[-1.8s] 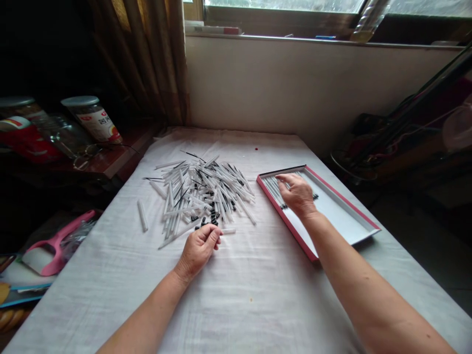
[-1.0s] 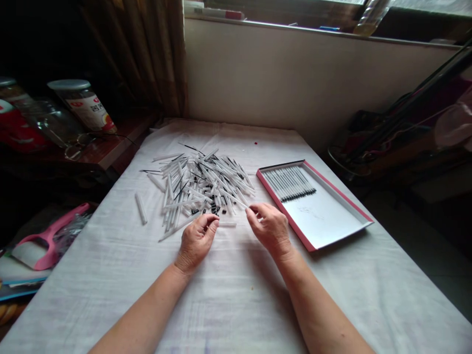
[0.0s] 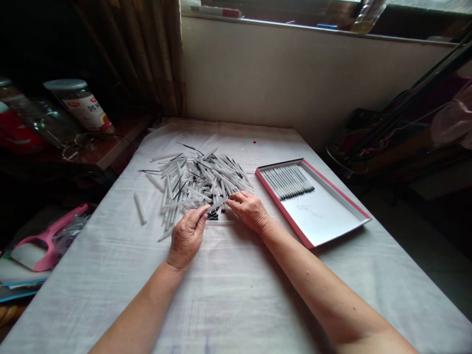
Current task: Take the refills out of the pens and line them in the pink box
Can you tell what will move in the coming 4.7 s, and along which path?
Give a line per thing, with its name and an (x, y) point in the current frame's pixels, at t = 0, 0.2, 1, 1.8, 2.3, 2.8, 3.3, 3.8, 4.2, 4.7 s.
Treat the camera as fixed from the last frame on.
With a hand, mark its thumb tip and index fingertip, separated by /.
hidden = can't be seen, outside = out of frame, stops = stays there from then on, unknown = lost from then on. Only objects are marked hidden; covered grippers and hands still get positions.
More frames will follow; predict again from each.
translucent white pen barrel: (217, 206) (212, 200) (222, 206) (211, 200) (224, 209) (234, 217) (234, 219) stops
thin black ink refill: (230, 198) (237, 193) (259, 197) hidden hidden hidden hidden hidden hidden hidden
small black pen end plug: hidden hidden hidden (224, 208) (243, 206) (251, 212) (251, 213) (251, 219) stops
left hand: (205, 216)/(209, 206) (202, 215)/(207, 203) (208, 217)/(211, 209) (203, 212)/(203, 209) (211, 220)/(212, 215) (217, 226)/(220, 220) (218, 226)/(220, 220) (220, 228)/(226, 221) stops
right hand: (231, 204)/(226, 205) (248, 198)/(242, 194) (282, 191)/(281, 190) (227, 210)/(224, 207) (243, 208)/(237, 201) (253, 212)/(251, 207) (252, 214)/(249, 209) (254, 218)/(250, 222) (255, 217)/(251, 220) (253, 221)/(250, 217)

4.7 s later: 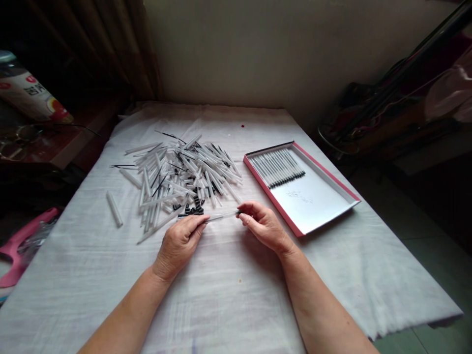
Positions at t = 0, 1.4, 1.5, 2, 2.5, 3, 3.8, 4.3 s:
small clear pen cap: hidden hidden hidden hidden hidden hidden (158, 204) (183, 209)
left hand: (204, 225)/(210, 218) (205, 224)/(206, 219) (204, 223)/(205, 223) (205, 225)/(206, 224) (208, 228)/(207, 226) (154, 208)/(153, 209) (167, 211)/(169, 209) (181, 210)/(182, 204)
right hand: (239, 215)/(236, 210) (243, 212)/(240, 212) (241, 213)/(240, 213) (241, 212)/(239, 211) (233, 222)/(231, 220) (239, 214)/(238, 212) (239, 214)/(237, 211) (238, 215)/(233, 212)

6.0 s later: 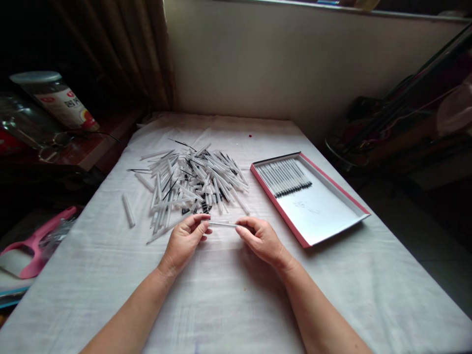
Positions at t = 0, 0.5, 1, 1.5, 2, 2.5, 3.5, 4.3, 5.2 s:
translucent white pen barrel: (223, 225) (308, 165) (305, 166) (300, 165) (306, 171) stops
translucent white pen barrel: hidden hidden hidden hidden (232, 189) (239, 196) (205, 203) (214, 208) (220, 213)
thin black ink refill: hidden hidden hidden hidden hidden hidden (232, 199) (256, 199) (247, 204)
left hand: (212, 220)/(209, 215) (207, 217)/(206, 214) (208, 216)/(207, 215) (207, 217)/(208, 216) (208, 220)/(208, 217) (207, 225)/(207, 209) (196, 217)/(198, 208) (198, 218)/(201, 211) (203, 222)/(206, 215)
right hand: (237, 228)/(231, 227) (315, 171)/(314, 171) (308, 174)/(305, 170) (301, 168)/(299, 163) (234, 201)/(237, 201) (260, 200)/(257, 201) (233, 209)/(236, 209) (285, 190)/(284, 192) (271, 190)/(272, 194)

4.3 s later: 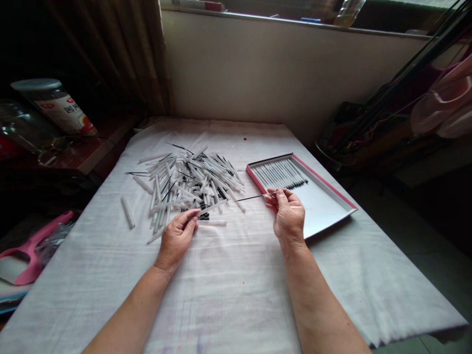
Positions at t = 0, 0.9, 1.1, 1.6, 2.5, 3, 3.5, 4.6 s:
translucent white pen barrel: (212, 207) (218, 212) (220, 211) (193, 196) (199, 195) (204, 201) (219, 212) (221, 215)
thin black ink refill: (251, 198) (244, 202) (226, 208) hidden hidden hidden hidden hidden
small black pen end plug: hidden hidden hidden hidden (220, 188) (223, 193) (241, 206) (238, 209)
left hand: (197, 217)/(199, 210) (202, 220)/(205, 214) (204, 222)/(206, 215) (192, 211)/(191, 209) (194, 211)/(192, 209) (197, 214)/(195, 210) (204, 224)/(206, 218) (203, 224)/(207, 218)
right hand: (278, 187)/(278, 190) (265, 188)/(266, 192) (238, 200)/(237, 201) (226, 195)/(220, 193) (222, 191)/(218, 190) (224, 192)/(223, 192) (241, 208)/(239, 202) (238, 212)/(237, 208)

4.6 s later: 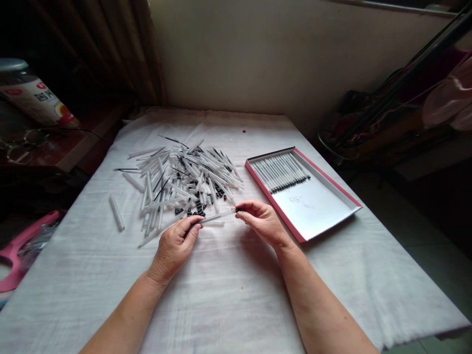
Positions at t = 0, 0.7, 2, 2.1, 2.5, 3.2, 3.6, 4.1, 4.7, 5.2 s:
translucent white pen barrel: (218, 216) (221, 220) (219, 218) (219, 218) (216, 217) (216, 219) (217, 219) (216, 221) (236, 218) (238, 216)
left hand: (198, 226)/(202, 220) (201, 228)/(205, 222) (200, 227)/(204, 221) (200, 227)/(204, 221) (201, 227)/(200, 216) (199, 222)/(197, 236) (202, 227)/(202, 236) (204, 231)/(202, 230) (200, 227)/(200, 229) (192, 203)/(188, 202)
right hand: (236, 214)/(236, 209) (236, 211)/(243, 229) (236, 213)/(237, 218) (237, 212)/(237, 220) (239, 210)/(238, 209) (238, 211)/(235, 209) (238, 211)/(236, 209) (234, 218)/(232, 212) (250, 224)/(247, 221) (252, 223)/(245, 218)

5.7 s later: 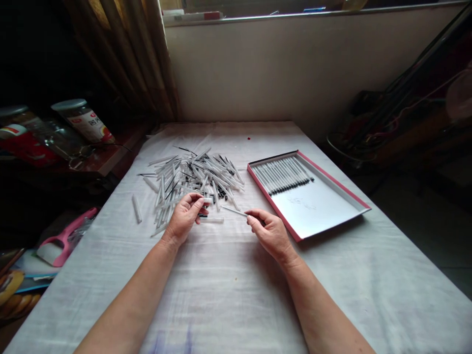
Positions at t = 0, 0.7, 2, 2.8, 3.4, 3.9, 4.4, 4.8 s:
translucent white pen barrel: (235, 211) (233, 215) (242, 206) (244, 195) (235, 201) (237, 214) (234, 218) (232, 222)
small clear pen cap: (207, 201) (212, 209) (215, 210) (226, 222) (218, 213) (217, 211) (217, 216) (216, 220)
left hand: (205, 199)/(202, 198) (212, 210)/(211, 208) (219, 215)/(215, 211) (231, 225)/(226, 223) (220, 215)/(220, 213) (217, 213)/(218, 212) (222, 220)/(220, 217) (223, 222)/(221, 221)
right hand: (248, 217)/(243, 214) (247, 219)/(243, 218) (252, 214)/(246, 205) (244, 212)/(241, 212) (243, 211)/(240, 201) (253, 213)/(253, 216) (248, 217)/(246, 217) (246, 222)/(242, 222)

